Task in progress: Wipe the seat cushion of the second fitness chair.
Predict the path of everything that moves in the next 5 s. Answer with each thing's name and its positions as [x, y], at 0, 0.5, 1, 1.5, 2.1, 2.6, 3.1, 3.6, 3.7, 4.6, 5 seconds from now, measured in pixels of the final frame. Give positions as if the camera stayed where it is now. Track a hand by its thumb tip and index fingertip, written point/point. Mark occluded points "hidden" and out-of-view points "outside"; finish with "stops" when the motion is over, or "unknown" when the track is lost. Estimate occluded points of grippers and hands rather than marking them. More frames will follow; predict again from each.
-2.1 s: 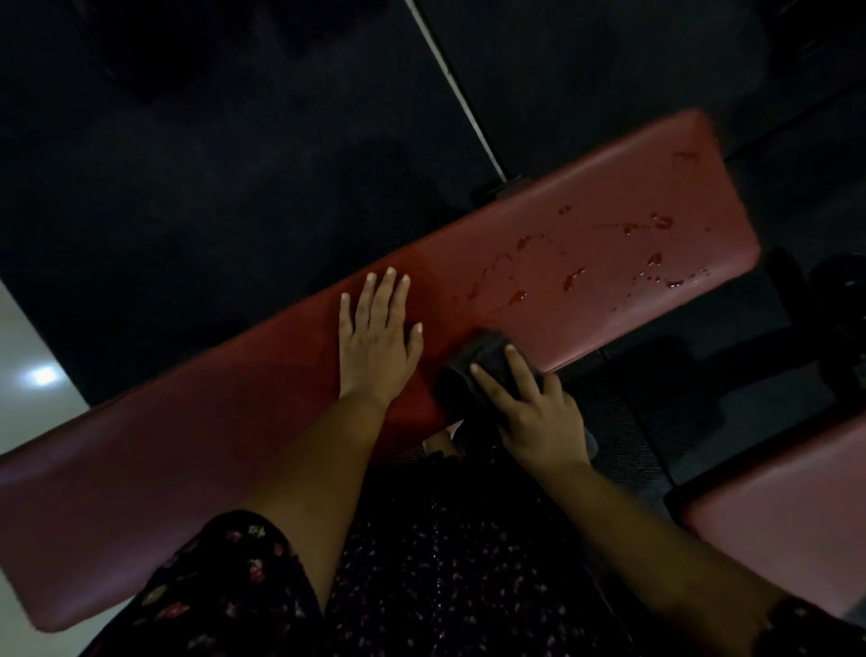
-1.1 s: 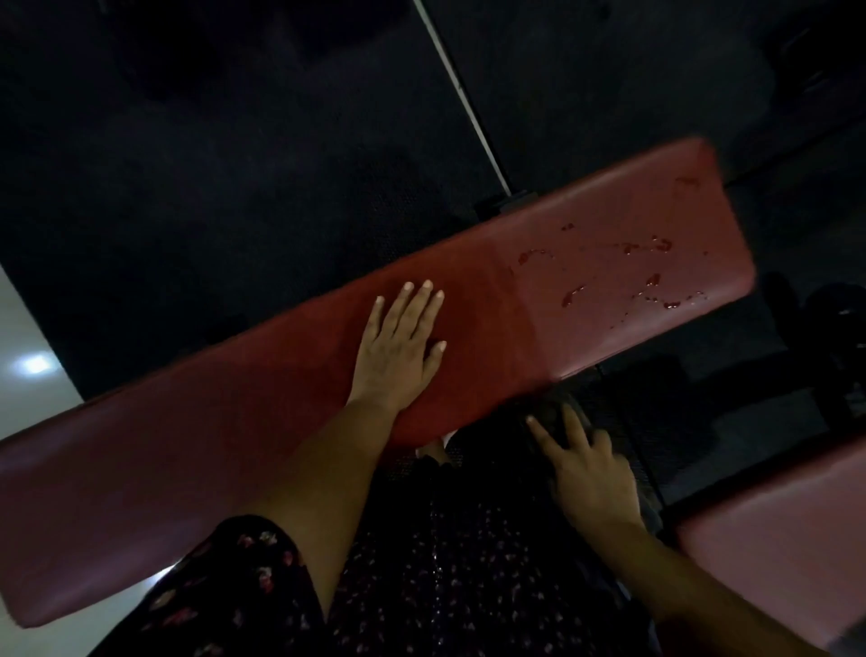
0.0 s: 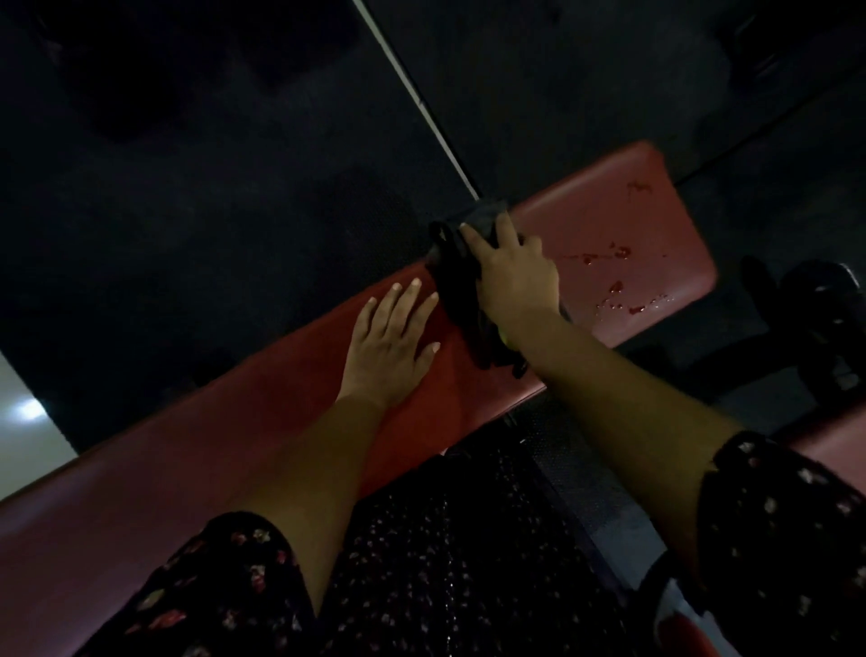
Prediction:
dark gray and yellow cleaning cloth: [470, 282] [569, 421] [535, 286] [503, 241] [597, 379] [578, 298] [533, 217] [614, 294] [631, 322] [611, 188] [644, 221]
left hand: [431, 341]/[423, 293] [462, 325]/[467, 274] [469, 322]/[477, 271] [462, 348]/[490, 307] [483, 346]/[511, 284] [483, 338]/[504, 279] [501, 311]/[515, 269] [564, 273]/[561, 218] [579, 271]/[575, 215] [573, 251]/[561, 208] [589, 249]/[576, 193]
right hand: [482, 271]/[467, 220] [569, 467]/[573, 397] [539, 290]/[535, 240] [514, 223]/[505, 178] [592, 425]/[605, 358] [585, 326]/[588, 273] [545, 191]/[541, 142] [617, 354]/[624, 281] [634, 392]/[638, 317] [615, 165]/[610, 114] [644, 207]/[663, 147]

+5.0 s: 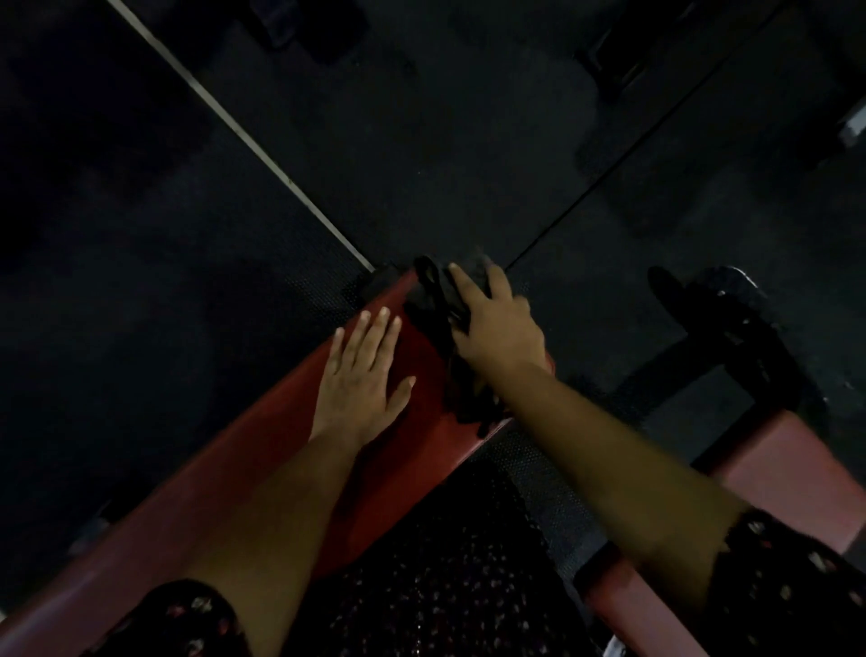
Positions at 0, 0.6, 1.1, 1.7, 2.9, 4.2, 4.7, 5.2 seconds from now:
dark gray and yellow cleaning cloth: [453, 339] [554, 376] [489, 284] [543, 343] [471, 475] [407, 543] [337, 607] outside
left hand: [409, 373]/[386, 316] [444, 374]/[423, 301] [449, 390]/[425, 302] [455, 394]/[460, 318] [420, 452]/[449, 397] [320, 569]/[346, 505] [303, 594]/[304, 526] outside/[214, 597]
right hand: [451, 324]/[456, 262] [555, 367]/[569, 319] [494, 250]/[499, 202] [518, 322]/[515, 280] [490, 442]/[507, 433] [426, 514]/[449, 497] [356, 570]/[387, 543] [286, 635]/[312, 602]

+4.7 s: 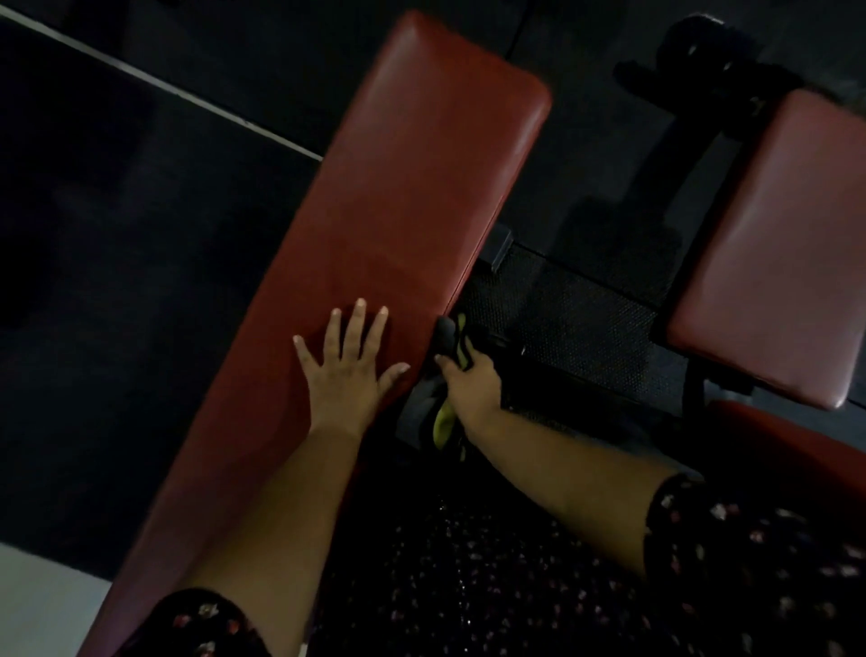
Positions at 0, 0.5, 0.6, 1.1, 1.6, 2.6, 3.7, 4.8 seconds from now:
dark gray and yellow cleaning cloth: [440, 389] [406, 450] [411, 449] [393, 476] [396, 470] [349, 607] outside outside
left hand: [403, 368]/[380, 317] [355, 467]/[328, 409] [357, 472]/[324, 417] [354, 466]/[316, 420] [345, 476]/[323, 432] [251, 641]/[222, 606] outside outside
right hand: [443, 344]/[462, 327] [403, 411]/[417, 396] [411, 404]/[428, 390] [393, 440]/[411, 431] [393, 441]/[423, 406] [336, 582]/[363, 530] outside outside

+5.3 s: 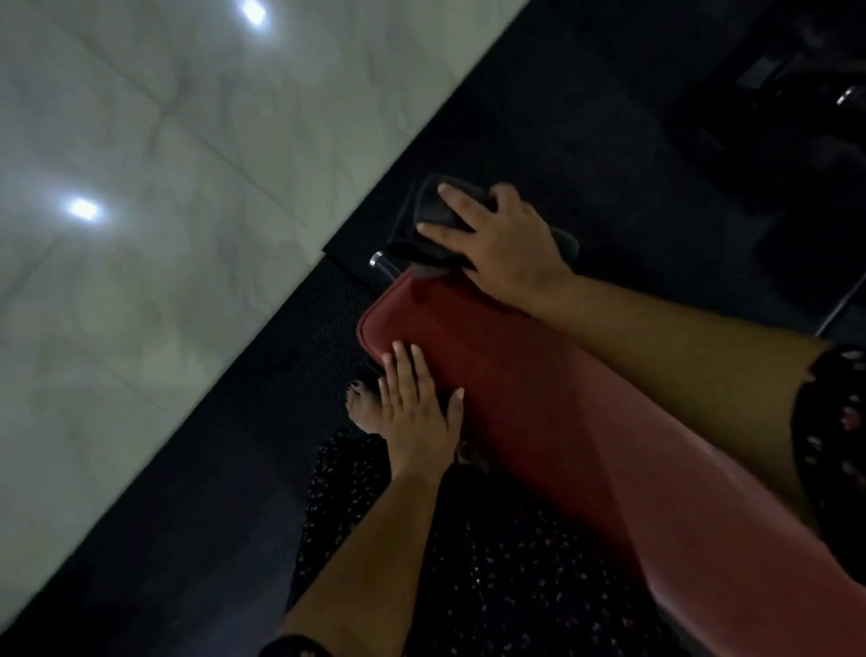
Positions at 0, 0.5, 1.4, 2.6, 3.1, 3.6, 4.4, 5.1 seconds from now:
dark gray and yellow cleaning cloth: [447, 228] [390, 261] [538, 260] [592, 327] [607, 356] [646, 402] [795, 507] outside
left hand: [453, 387]/[408, 348] [434, 383]/[396, 336] [474, 321]/[447, 245] [560, 347]/[517, 230] [552, 340]/[534, 245] [545, 337]/[544, 286] [692, 450]/[681, 399] [776, 559]/[787, 511]
right hand: [465, 255]/[429, 219] [386, 256]/[360, 255] [525, 238]/[507, 197] [588, 311]/[576, 264] [618, 336]/[615, 295] [656, 381]/[658, 342] [786, 501]/[778, 465] [855, 572]/[853, 542]

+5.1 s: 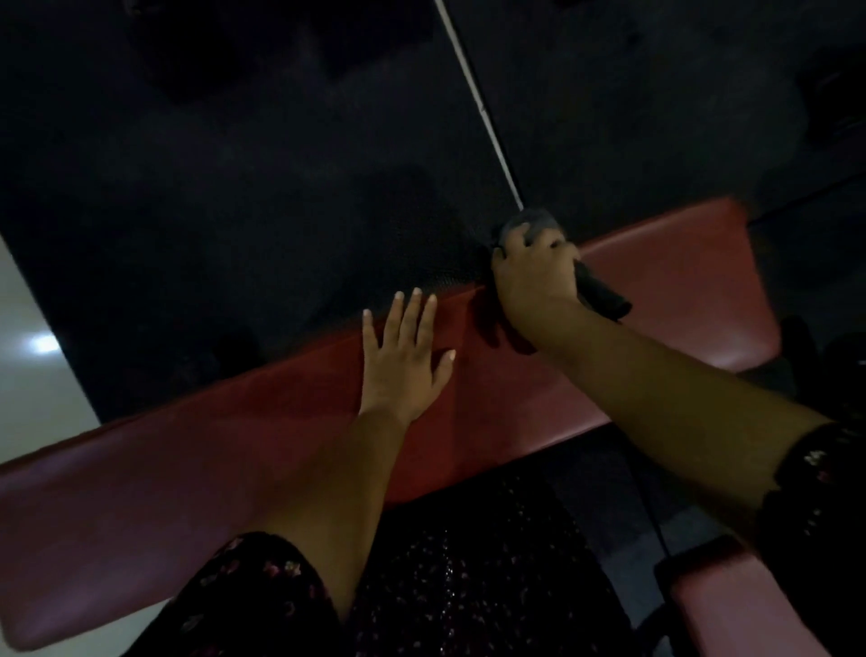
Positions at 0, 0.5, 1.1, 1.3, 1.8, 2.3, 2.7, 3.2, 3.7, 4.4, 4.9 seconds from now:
dark gray and yellow cleaning cloth: [552, 264] [639, 245] [695, 233] [693, 219] [691, 272] [728, 366] outside outside outside outside outside
left hand: [451, 348]/[426, 299] [562, 322]/[554, 254] [573, 305]/[570, 246] [573, 303]/[570, 243] [560, 318]/[586, 271] [564, 263]/[597, 192] outside outside outside outside outside
right hand: [511, 272]/[497, 244] [595, 246]/[589, 209] [631, 225]/[624, 202] [675, 229]/[651, 196] [685, 271]/[678, 216] [768, 330]/[736, 259] outside outside outside outside outside

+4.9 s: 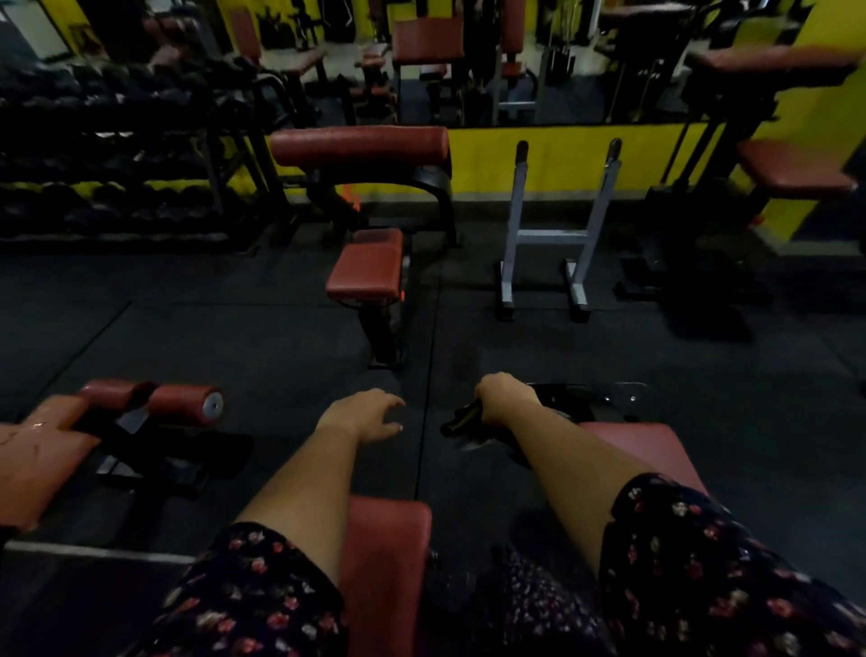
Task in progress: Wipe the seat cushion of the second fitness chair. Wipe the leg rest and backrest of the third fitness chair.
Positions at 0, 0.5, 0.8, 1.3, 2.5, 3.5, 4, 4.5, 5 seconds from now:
dark gray and yellow cleaning cloth: [474, 423] [506, 322] [525, 280] [509, 253] [247, 264] [188, 205] [163, 177] [128, 164] [73, 176]
left hand: [400, 426]/[405, 401] [454, 316]/[454, 302] [468, 279]/[464, 267] [458, 255]/[456, 245] [211, 295]/[202, 295] [151, 219]/[146, 216] [139, 189]/[137, 185] [99, 178]/[92, 176] [72, 193]/[58, 196]
right hand: [493, 409]/[486, 409] [523, 308]/[519, 306] [536, 270]/[531, 268] [520, 245]/[515, 243] [247, 256]/[238, 256] [193, 197]/[189, 196] [169, 170]/[165, 170] [130, 155]/[125, 158] [73, 168]/[64, 173]

